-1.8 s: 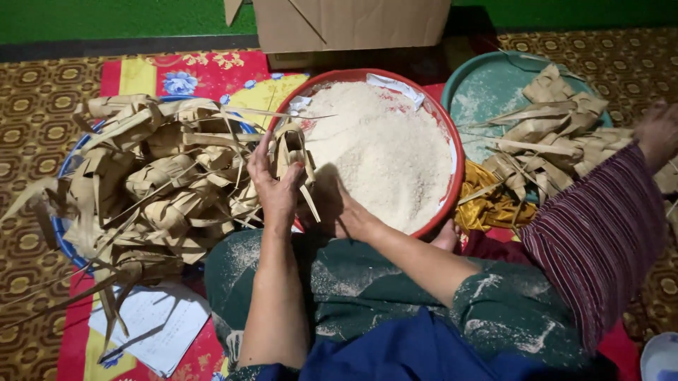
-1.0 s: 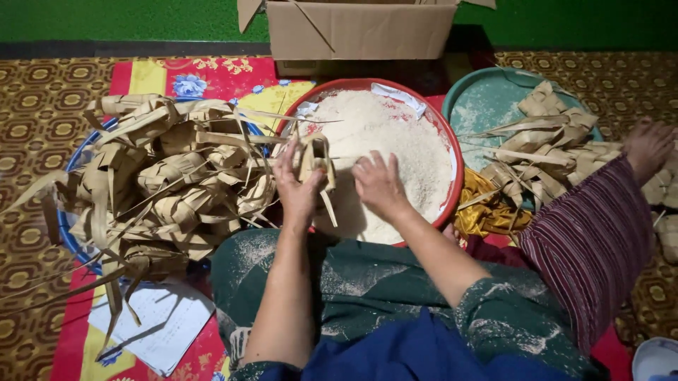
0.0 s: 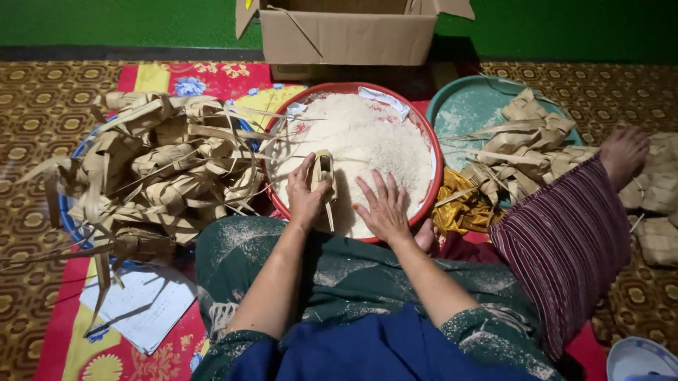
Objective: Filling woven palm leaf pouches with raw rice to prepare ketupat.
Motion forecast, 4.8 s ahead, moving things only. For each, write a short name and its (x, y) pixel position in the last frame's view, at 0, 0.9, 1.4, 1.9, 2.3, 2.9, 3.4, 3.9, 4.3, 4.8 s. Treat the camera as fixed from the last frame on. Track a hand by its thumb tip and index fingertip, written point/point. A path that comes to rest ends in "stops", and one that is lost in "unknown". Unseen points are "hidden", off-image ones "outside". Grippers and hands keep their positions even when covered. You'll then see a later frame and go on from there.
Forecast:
left hand: (332, 180)/(315, 154) (331, 182)/(312, 153) (331, 181)/(313, 153) (333, 181)/(313, 152) (334, 182)/(316, 152) (337, 182)/(315, 150) (338, 191)/(312, 152) (341, 191)/(321, 152) (345, 191)/(328, 156) (350, 194)/(332, 157)
right hand: (354, 206)/(357, 179) (357, 203)/(357, 180) (357, 201)/(357, 178) (356, 202)/(357, 178) (355, 202)/(357, 176) (354, 195)/(355, 174) (322, 168)/(319, 162) (321, 179)/(319, 175) (391, 163)/(396, 153) (391, 170)/(384, 171)

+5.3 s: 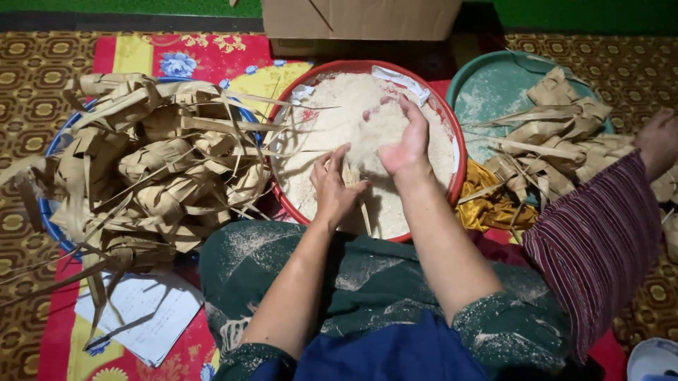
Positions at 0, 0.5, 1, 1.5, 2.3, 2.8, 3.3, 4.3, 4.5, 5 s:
right hand: (404, 97)/(387, 99) (433, 144)/(427, 146) (408, 113)/(386, 114) (431, 117)/(418, 118) (406, 87)/(385, 92) (411, 153)/(407, 149) (400, 158)/(387, 156) (415, 149)/(416, 151) (413, 151)/(393, 152) (413, 91)/(386, 98)

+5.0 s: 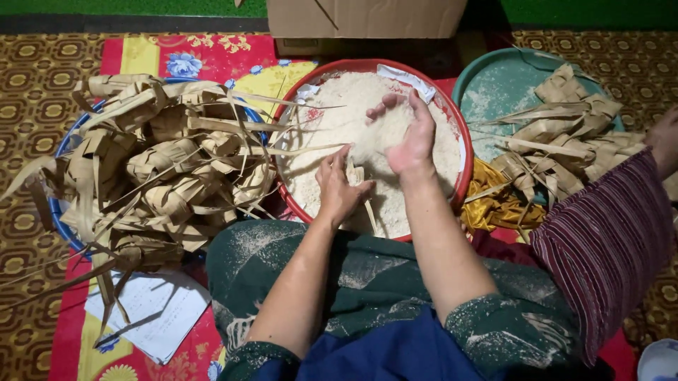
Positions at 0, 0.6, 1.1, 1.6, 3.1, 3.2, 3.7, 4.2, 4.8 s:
right hand: (419, 90)/(391, 97) (409, 156)/(392, 158) (419, 83)/(395, 90) (419, 161)/(413, 164) (403, 150)/(388, 149) (406, 134)/(392, 134) (411, 98)/(396, 100) (397, 153)/(392, 153) (412, 83)/(393, 87)

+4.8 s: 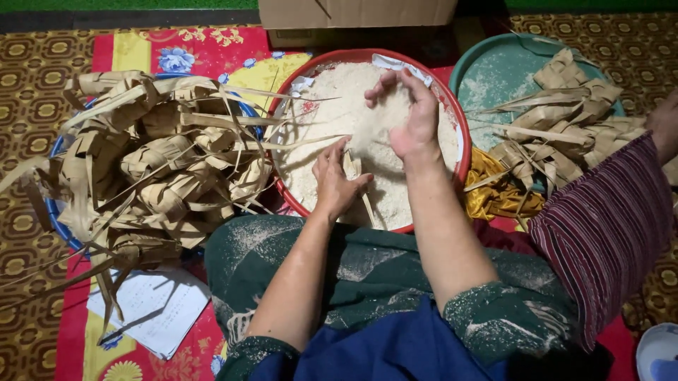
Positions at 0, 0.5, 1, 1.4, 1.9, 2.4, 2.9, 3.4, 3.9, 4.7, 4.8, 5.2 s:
right hand: (406, 74)/(387, 79) (403, 153)/(396, 154) (409, 86)/(391, 93) (410, 113)/(401, 115) (393, 154)/(384, 156) (404, 80)/(388, 84) (419, 143)/(419, 138) (399, 152)/(391, 153) (408, 90)/(391, 93) (397, 147)/(389, 150) (398, 130)/(388, 131) (387, 109)/(376, 107)

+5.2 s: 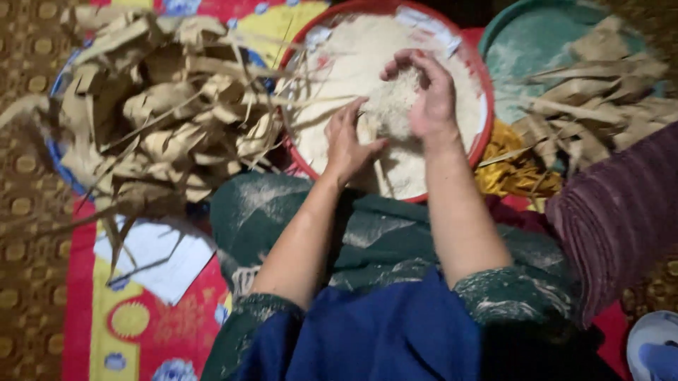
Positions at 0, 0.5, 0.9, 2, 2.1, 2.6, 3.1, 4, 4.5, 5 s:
left hand: (384, 144)/(365, 99) (382, 135)/(367, 95) (376, 131)/(359, 103) (389, 142)/(368, 95) (389, 141)/(368, 95) (388, 143)/(363, 95) (381, 149)/(370, 94) (366, 114)/(367, 91) (355, 105)/(340, 87) (352, 106)/(335, 92)
right hand: (413, 63)/(400, 60) (343, 167)/(339, 148) (357, 96)/(357, 78) (412, 58)/(398, 58) (408, 73)/(399, 69) (412, 119)/(402, 117) (375, 141)/(364, 118) (372, 122)/(370, 121) (356, 106)/(364, 110) (356, 97)/(359, 102)

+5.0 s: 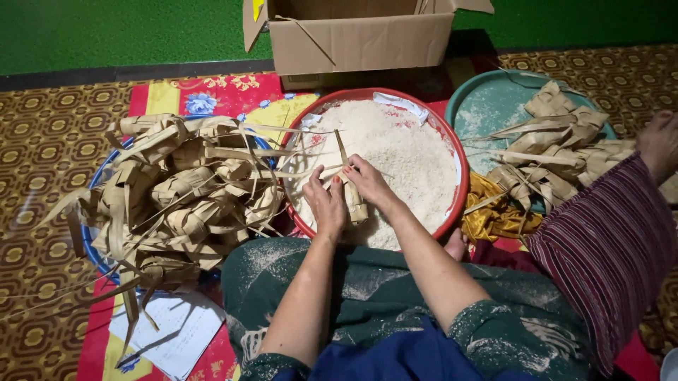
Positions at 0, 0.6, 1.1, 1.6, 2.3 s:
woven palm leaf pouch: (354, 200) (356, 201) (355, 171) (393, 121) (473, 133)
left hand: (340, 176)/(325, 166) (336, 174)/(331, 165) (338, 174)/(340, 168) (337, 176)/(342, 170) (350, 169)/(341, 159)
right hand: (342, 169)/(346, 172) (346, 164)/(348, 160) (359, 119)/(359, 113) (436, 60)/(435, 53) (472, 115)/(474, 102)

